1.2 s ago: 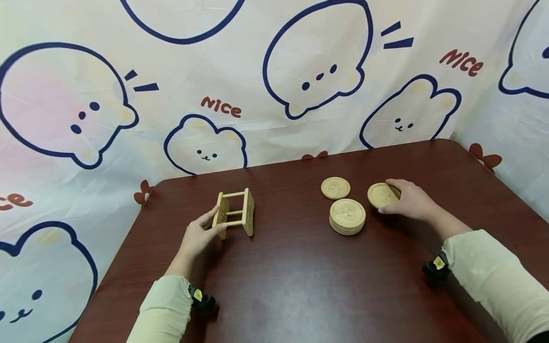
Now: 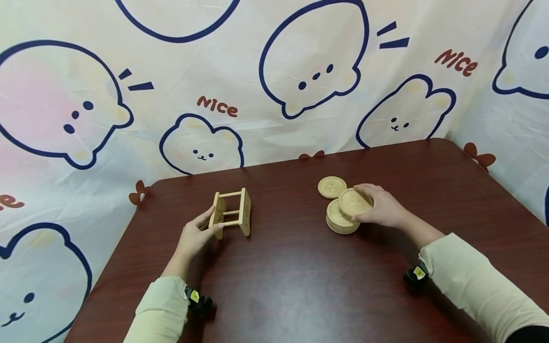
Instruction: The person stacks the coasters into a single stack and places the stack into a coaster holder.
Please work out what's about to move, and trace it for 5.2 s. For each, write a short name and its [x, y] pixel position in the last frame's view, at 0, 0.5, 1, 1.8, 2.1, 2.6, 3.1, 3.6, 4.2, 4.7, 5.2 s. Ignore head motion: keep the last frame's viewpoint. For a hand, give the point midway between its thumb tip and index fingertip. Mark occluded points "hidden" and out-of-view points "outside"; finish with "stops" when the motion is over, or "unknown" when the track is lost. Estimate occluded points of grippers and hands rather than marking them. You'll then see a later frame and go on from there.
round wooden coaster: [354, 202] [346, 208] stops
right hand: [347, 202] [340, 206] [337, 208] [337, 208] [338, 207] [344, 193] [346, 181] [338, 182] [330, 184] [328, 185] [333, 184]

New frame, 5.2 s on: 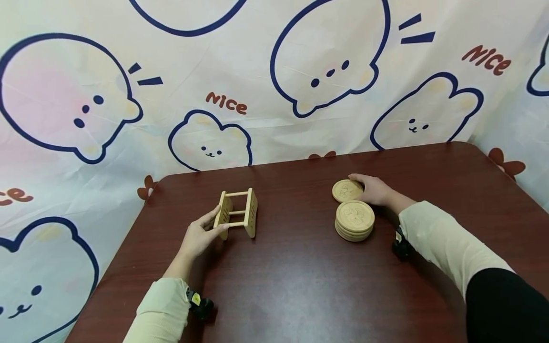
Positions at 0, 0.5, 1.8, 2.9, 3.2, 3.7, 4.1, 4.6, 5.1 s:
round wooden coaster: [347, 191] [354, 187] [360, 189] [356, 210] stops
left hand: [220, 214] [220, 214] [219, 213] [219, 214] [219, 213] [219, 213] [220, 213] [218, 210] [238, 208]
right hand: [344, 187] [351, 184] [357, 189] [352, 209] [351, 211] [351, 211] [352, 211] [354, 208] [363, 210]

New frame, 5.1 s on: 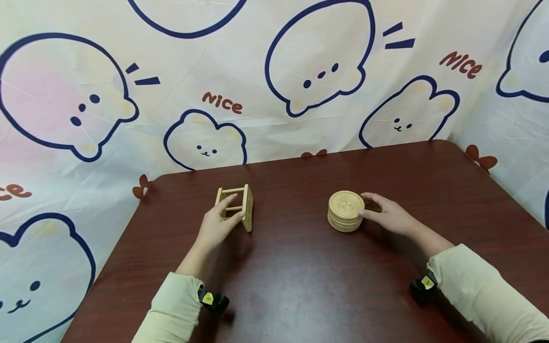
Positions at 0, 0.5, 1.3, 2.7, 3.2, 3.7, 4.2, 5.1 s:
stack of round wooden coasters: [346, 212] [346, 212] [346, 212] [346, 211] [344, 210] [343, 211] [341, 212] [335, 215]
left hand: [236, 203] [271, 201] [314, 203] [332, 204] [330, 203] [328, 202] [328, 199] [316, 203]
right hand: [353, 202] [357, 202] [353, 205] [356, 206] [358, 209] [350, 213] [346, 214] [338, 213]

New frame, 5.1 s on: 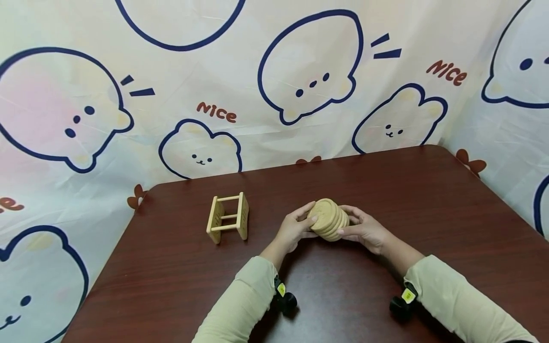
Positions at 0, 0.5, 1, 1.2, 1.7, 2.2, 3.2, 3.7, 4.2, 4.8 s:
stack of round wooden coasters: [329, 220] [320, 223] [304, 220] [296, 218] [276, 210] [255, 205] [228, 202] [224, 203] [226, 206] [225, 211]
left hand: [311, 209] [302, 214] [286, 212] [279, 211] [260, 202] [241, 197] unknown
right hand: [332, 218] [324, 222] [306, 218] [298, 217] [276, 207] [255, 201] [225, 196] [222, 198] [225, 203] [227, 207]

